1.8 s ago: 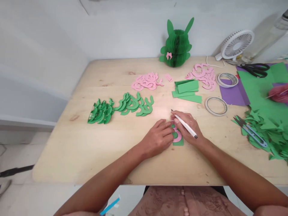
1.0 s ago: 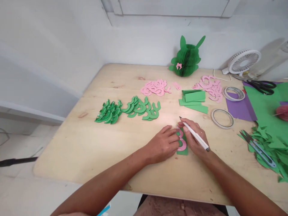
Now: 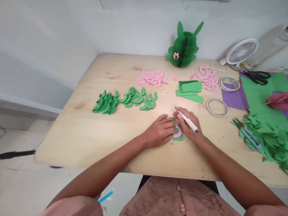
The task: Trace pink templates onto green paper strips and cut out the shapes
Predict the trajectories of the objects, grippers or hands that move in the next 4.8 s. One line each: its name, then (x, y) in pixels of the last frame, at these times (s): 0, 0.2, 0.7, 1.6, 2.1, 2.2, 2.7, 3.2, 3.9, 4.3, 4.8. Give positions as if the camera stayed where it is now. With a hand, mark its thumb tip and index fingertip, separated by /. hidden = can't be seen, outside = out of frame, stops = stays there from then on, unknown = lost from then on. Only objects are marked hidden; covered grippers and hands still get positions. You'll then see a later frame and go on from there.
white pen: (186, 119) (186, 119) (187, 120) (186, 120) (191, 117) (192, 117) (195, 116) (193, 115) stops

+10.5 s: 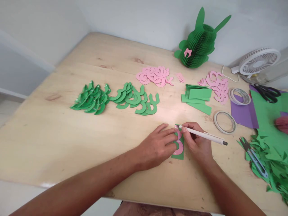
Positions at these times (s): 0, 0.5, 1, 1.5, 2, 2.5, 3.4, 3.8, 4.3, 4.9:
white pen: (202, 134) (202, 134) (201, 135) (202, 135) (202, 136) (203, 136) (205, 138) stops
right hand: (183, 129)/(182, 130) (183, 129)/(182, 129) (183, 129)/(182, 130) (183, 130)/(182, 130) (184, 130)/(183, 131) (184, 131)/(183, 133) (185, 132)/(185, 134) stops

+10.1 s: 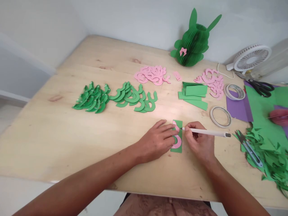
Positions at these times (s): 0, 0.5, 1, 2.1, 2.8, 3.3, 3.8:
white pen: (205, 131) (209, 124) (208, 131) (205, 132) stops
right hand: (186, 128)/(186, 132) (190, 121)/(190, 126) (189, 128)/(188, 130) (187, 130)/(186, 133) (186, 132)/(185, 135) stops

